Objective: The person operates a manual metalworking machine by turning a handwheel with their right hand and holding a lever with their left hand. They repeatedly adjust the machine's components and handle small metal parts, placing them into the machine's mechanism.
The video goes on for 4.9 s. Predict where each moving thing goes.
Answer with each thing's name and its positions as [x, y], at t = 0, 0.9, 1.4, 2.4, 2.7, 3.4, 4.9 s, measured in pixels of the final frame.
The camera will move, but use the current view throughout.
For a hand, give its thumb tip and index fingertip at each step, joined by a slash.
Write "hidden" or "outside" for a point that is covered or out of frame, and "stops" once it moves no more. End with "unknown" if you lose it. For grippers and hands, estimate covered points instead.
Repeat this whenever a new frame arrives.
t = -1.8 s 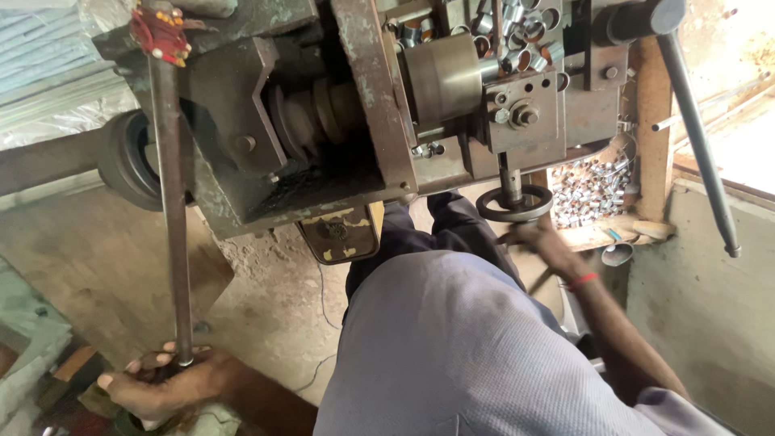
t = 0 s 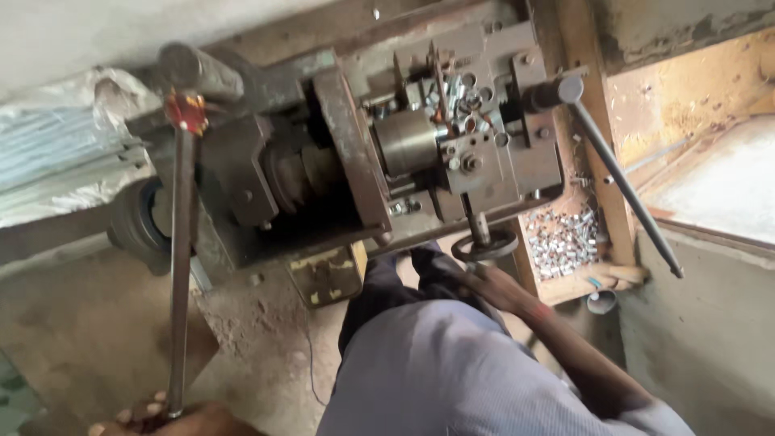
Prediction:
right hand: [477, 282]/[472, 288] [498, 268]/[490, 268] [513, 245]/[496, 264] [463, 268]/[466, 273] [502, 268]/[496, 277] [491, 268]/[485, 268] [483, 259]/[480, 275]

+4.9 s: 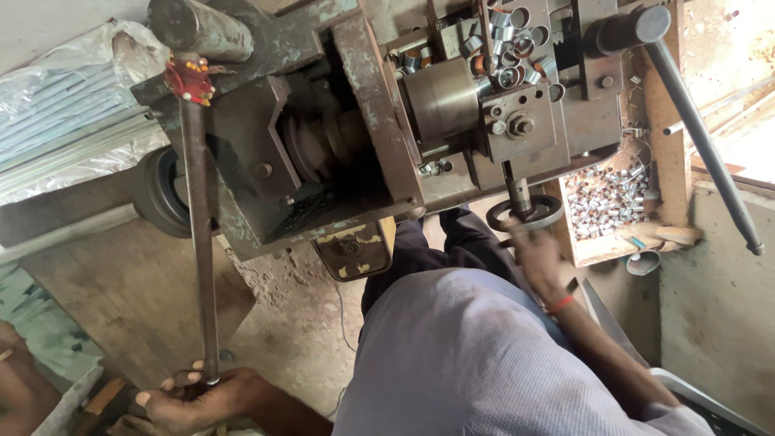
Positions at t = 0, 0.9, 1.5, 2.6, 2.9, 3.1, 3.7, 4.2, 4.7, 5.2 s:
long steel lever with red cloth: [203, 236] [210, 233] [235, 236] [206, 242] [202, 242] [204, 243] [207, 236] stops
left hand: [190, 363]/[143, 395] [209, 366]/[165, 397] [244, 377]/[222, 384] [143, 420]/[171, 389] [137, 412]/[165, 388] [139, 407]/[168, 385] [145, 403]/[177, 378] [192, 364]/[147, 396] [194, 372]/[149, 403] [202, 368]/[153, 407]
right hand: [517, 220]/[512, 236] [494, 222]/[499, 221] [498, 220]/[493, 213] [480, 228]/[492, 235] [542, 228]/[532, 228] [509, 226]/[506, 217] [583, 198]/[550, 233] [585, 194]/[560, 232] [492, 224]/[497, 232] [496, 224]/[494, 221]

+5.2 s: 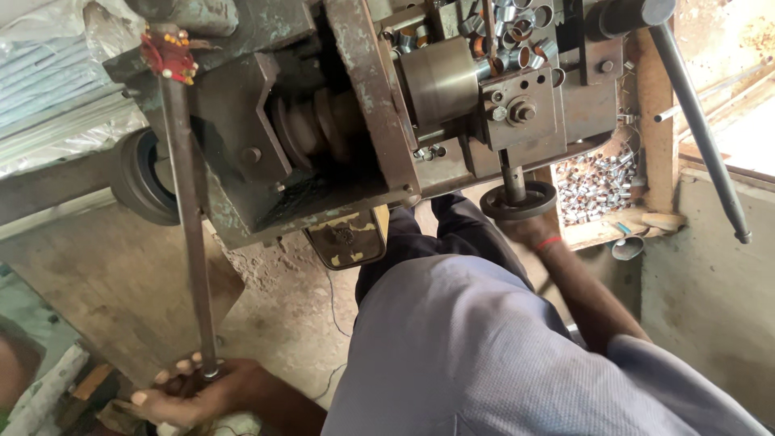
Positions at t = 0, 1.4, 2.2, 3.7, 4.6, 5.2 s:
right hand: [493, 211]/[490, 208] [542, 206]/[519, 217] [581, 187]/[548, 222] [492, 227]/[487, 226] [492, 209]/[495, 199] [489, 209]/[492, 199]

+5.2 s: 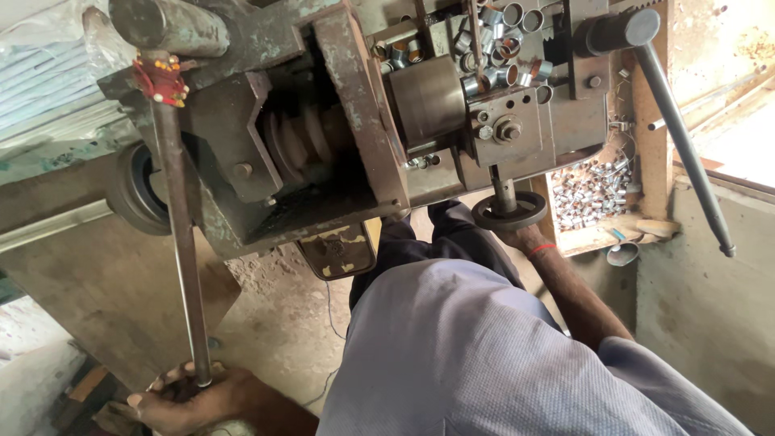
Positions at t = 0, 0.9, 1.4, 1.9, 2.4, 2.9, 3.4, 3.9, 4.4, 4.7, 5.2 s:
black handwheel: [510, 211] [484, 195] [480, 186] [479, 219] stops
long steel lever with red cloth: [183, 236] [177, 236] [176, 213] [177, 213] [180, 214] [186, 217] [185, 216] [188, 214] [177, 211] [178, 207] [181, 219]
small metal ring: hidden hidden hidden hidden hidden hidden [452, 11] [444, 5] [487, 162] stops
bunch of cut metal rings: [504, 47] [504, 47] [504, 47] [504, 47] [504, 47] [504, 47] [504, 47] [504, 47] [504, 47] [504, 47] [447, 52]
left hand: [170, 370]/[130, 400] [197, 368]/[200, 363] [183, 338]/[210, 338] [191, 328]/[217, 333] [199, 333]/[224, 338] [199, 335]/[220, 334] [204, 335]/[222, 335] [204, 334]/[219, 333] [191, 339]/[213, 340] [196, 336]/[217, 337] [206, 336]/[222, 332]
right hand: [479, 217]/[482, 208] [472, 219]/[464, 223] [491, 197]/[503, 189] [502, 124]/[554, 0] [503, 47]/outside [509, 48]/outside [472, 3]/outside outside [486, 145]/[492, 142] [506, 100]/[523, 75] [482, 26]/outside

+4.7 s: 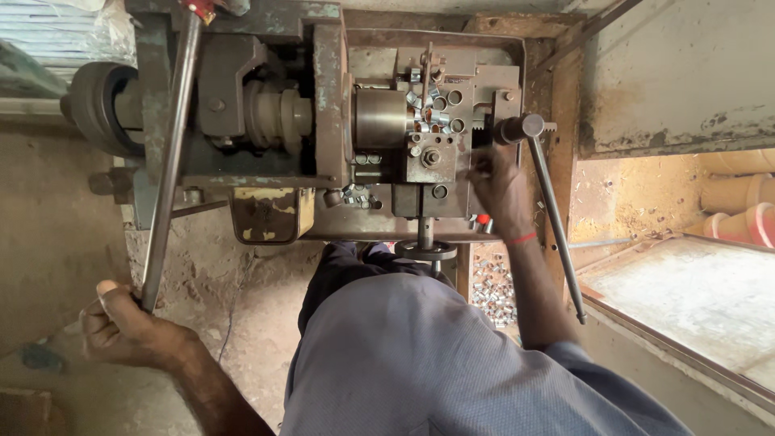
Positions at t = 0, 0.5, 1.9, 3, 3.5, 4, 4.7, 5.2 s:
long steel lever with red cloth: [171, 155] [165, 167] [199, 168] [200, 173] [196, 174] [195, 183] [192, 189] [195, 191]
bunch of cut metal rings: [436, 113] [428, 108] [437, 116] [437, 121] [435, 117] [433, 119] [485, 214] hidden
left hand: [109, 290]/[131, 301] [123, 291]/[140, 296] [195, 297]/[168, 280] [211, 276]/[195, 286] [208, 278]/[194, 287] [208, 276]/[191, 282] [233, 278]/[208, 284] [242, 275]/[214, 279]
right hand: [461, 169]/[474, 153] [450, 120]/[446, 82] [443, 101]/[439, 84] [439, 106]/[433, 113] [439, 102]/[433, 99] [430, 106]/[421, 101] [480, 187]/[476, 187] [383, 202]/[377, 180]

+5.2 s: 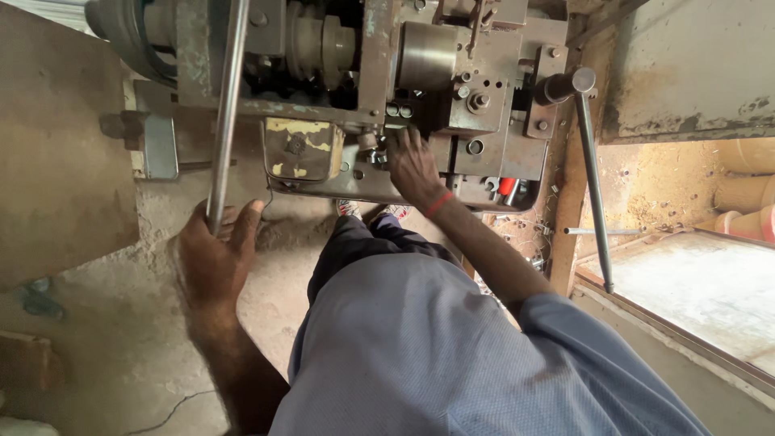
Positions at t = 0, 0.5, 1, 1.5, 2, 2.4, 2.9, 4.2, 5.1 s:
long steel lever with red cloth: [230, 94] [200, 80] [173, 65] [160, 48] [227, 44] [359, 78] stops
dark steel lever with round hub: [595, 188] [595, 188] [595, 188] [595, 188] [595, 188] [502, 171] [465, 110] [517, 141] [552, 164]
left hand: [260, 205]/[228, 210] [251, 218]/[224, 211] [238, 226]/[210, 207] [233, 217]/[196, 185] [238, 210]/[227, 196] [443, 225]/[444, 204] outside [773, 385]/outside [435, 335]/[443, 314]
right hand: [398, 160]/[394, 136] [383, 123]/[385, 115] [385, 121]/[387, 108] [383, 133]/[382, 106] [557, 203]/[596, 194] [494, 195]/[504, 199] [471, 179]/[477, 181] [488, 173]/[497, 176] [533, 186]/[546, 209]

